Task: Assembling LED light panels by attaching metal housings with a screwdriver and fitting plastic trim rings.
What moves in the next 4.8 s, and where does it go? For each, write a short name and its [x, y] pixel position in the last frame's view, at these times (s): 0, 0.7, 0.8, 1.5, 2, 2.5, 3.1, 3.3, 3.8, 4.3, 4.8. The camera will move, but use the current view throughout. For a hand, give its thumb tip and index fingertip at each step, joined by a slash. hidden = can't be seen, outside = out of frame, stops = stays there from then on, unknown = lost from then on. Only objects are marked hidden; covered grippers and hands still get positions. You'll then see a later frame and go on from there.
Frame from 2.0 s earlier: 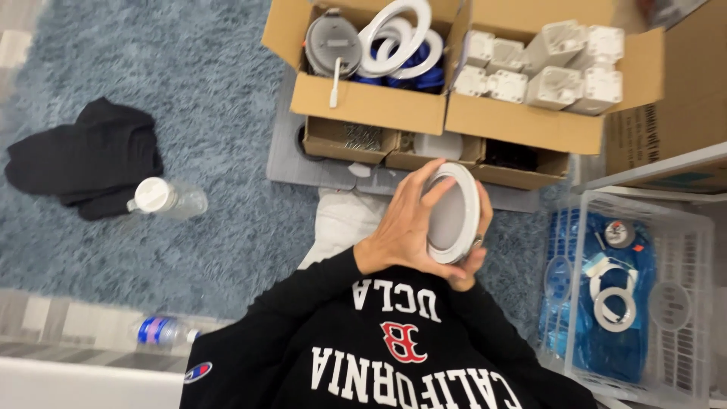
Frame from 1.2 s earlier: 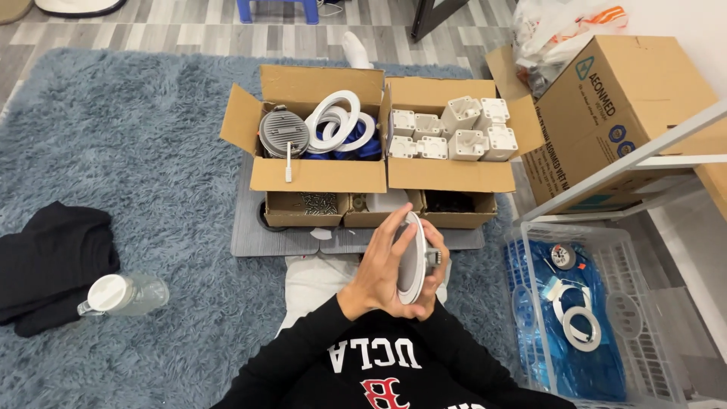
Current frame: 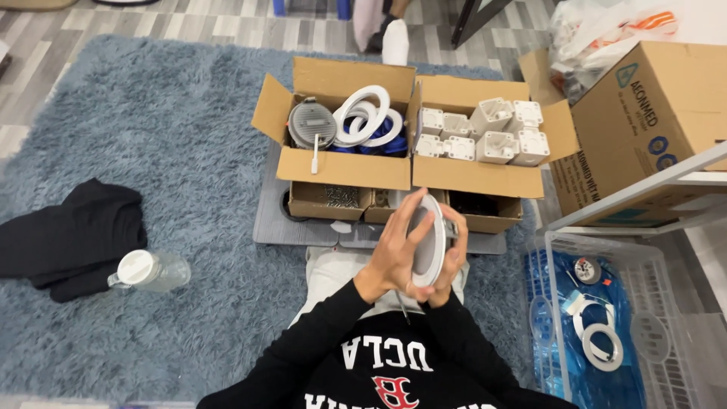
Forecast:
gray metal LED housing: [448, 236] [423, 223] [424, 219] [433, 224] [417, 217] [436, 220] [385, 331] [393, 320] stops
white plastic trim ring: [427, 241] [412, 215] [412, 211] [419, 230] [404, 209] [370, 224] [353, 268] [371, 268] [385, 261] [363, 258] [377, 273]
frosted diffuser disc: [424, 244] [421, 239] [421, 239] [418, 234] [393, 228] [373, 224] [354, 271] [376, 275] [401, 266] [419, 218] [410, 210]
left hand: [436, 298]/[436, 213] [412, 245]/[414, 184] [414, 238]/[416, 182] [436, 269]/[425, 190] [421, 249]/[408, 173] [322, 199]/[366, 180] [327, 263]/[340, 251] [358, 268]/[364, 264] [381, 271]/[373, 267] [344, 257]/[341, 242] [368, 260]/[371, 255]
right hand: [451, 256]/[431, 207] [423, 249]/[426, 197] [422, 246]/[427, 195] [432, 248]/[427, 193] [407, 247]/[419, 191] [445, 236]/[439, 187] [377, 343]/[372, 314] [425, 302]/[417, 284] [424, 261]/[431, 259] [438, 228]/[436, 223] [421, 281]/[404, 280]

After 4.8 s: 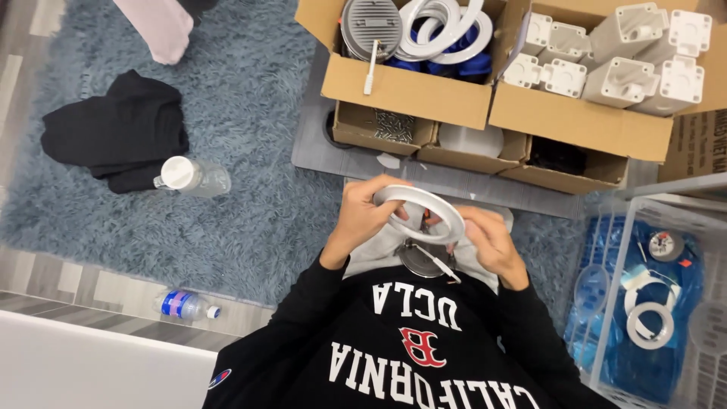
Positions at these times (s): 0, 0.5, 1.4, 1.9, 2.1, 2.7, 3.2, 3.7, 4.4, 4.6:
gray metal LED housing: [425, 257] [425, 257] [425, 257] [425, 257] [425, 257] [425, 250] [419, 245] [426, 253] [386, 233] [380, 228]
white plastic trim ring: [418, 214] [431, 214] [437, 224] [449, 204] [451, 205] [441, 17] [431, 17] stops
orange-handled screwdriver: [423, 214] [423, 214] [423, 214] [423, 214] [423, 214] [423, 214] [423, 214] [423, 214] [419, 229] [424, 226]
left hand: [409, 196]/[414, 192] [384, 206]/[411, 167] [408, 215]/[409, 205] [406, 215]/[402, 207] [406, 203]/[405, 191] outside/[388, 9] [452, 120]/[445, 109] [423, 282]/[434, 237] [379, 207]/[405, 218] [368, 202]/[396, 210]
right hand: [466, 224]/[445, 219] [457, 228]/[451, 217] [476, 212]/[482, 221] [483, 221]/[497, 215] [488, 231]/[497, 221] [431, 251]/[428, 239] [431, 251]/[428, 236] [442, 251]/[435, 238] [430, 233]/[421, 225] [436, 226]/[432, 220]

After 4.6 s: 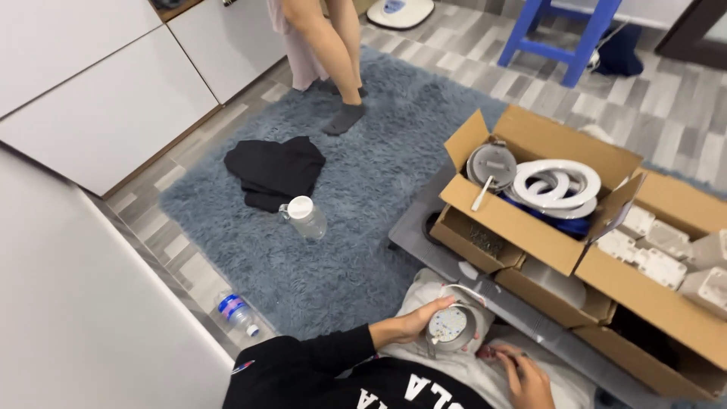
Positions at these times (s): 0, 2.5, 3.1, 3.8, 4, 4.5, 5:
gray metal LED housing: [451, 326] [467, 226] [495, 243] [500, 239] [498, 239] [498, 242] [487, 225]
orange-handled screwdriver: [488, 353] [646, 349] [651, 340] [651, 313] [646, 307] [629, 321] [603, 310]
left hand: [448, 300]/[469, 322] [454, 227]/[488, 198] [483, 239]/[521, 221] [480, 223]/[532, 222] [480, 225]/[533, 223] [488, 234]/[528, 223] [465, 212]/[515, 207]
right hand: [500, 362]/[497, 354] outside/[715, 403] outside outside outside [678, 376]/outside [666, 375]/[714, 373]

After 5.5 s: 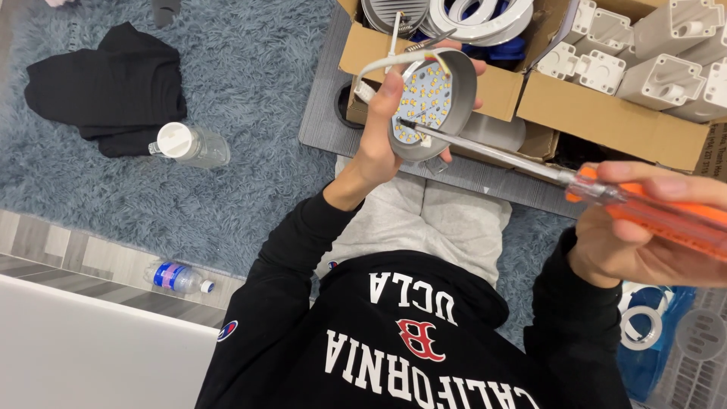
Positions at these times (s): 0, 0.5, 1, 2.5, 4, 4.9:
gray metal LED housing: [431, 105] [421, 101] [422, 100] [410, 95] [390, 113] [412, 154]
orange-handled screwdriver: [585, 184] [575, 172] [574, 169] [577, 172] [546, 152] [426, 242]
left hand: [394, 83]/[454, 42] [383, 87]/[438, 36] [384, 82]/[439, 36] [368, 85]/[420, 32] [371, 101]/[363, 37] [391, 154]/[380, 138]
right hand: [625, 225]/[711, 228] [617, 204]/[698, 192] [618, 206]/[688, 188] [637, 197]/[681, 175] [578, 144]/[596, 132] [437, 248]/[432, 224]

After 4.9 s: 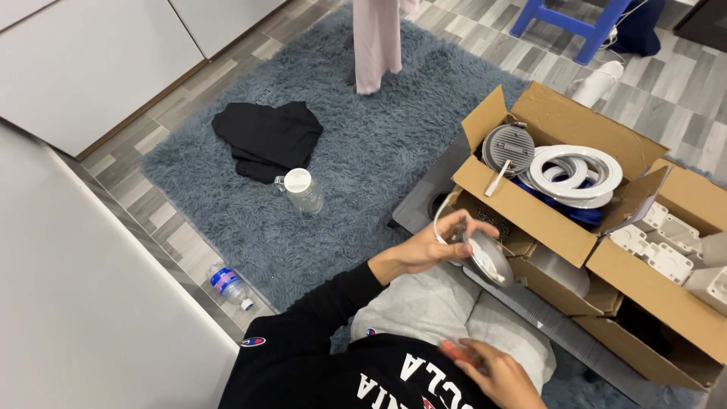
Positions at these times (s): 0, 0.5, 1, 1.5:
gray metal LED housing: [487, 258] [507, 306] [516, 310] [519, 307]
orange-handled screwdriver: [459, 353] [473, 360] stops
left hand: [472, 251]/[465, 237] [492, 275]/[490, 281] [483, 314]/[488, 271] [495, 291]/[500, 270]
right hand: [466, 365]/[469, 340] [516, 348]/[537, 326] [526, 347]/[555, 341] [534, 338]/[559, 338]

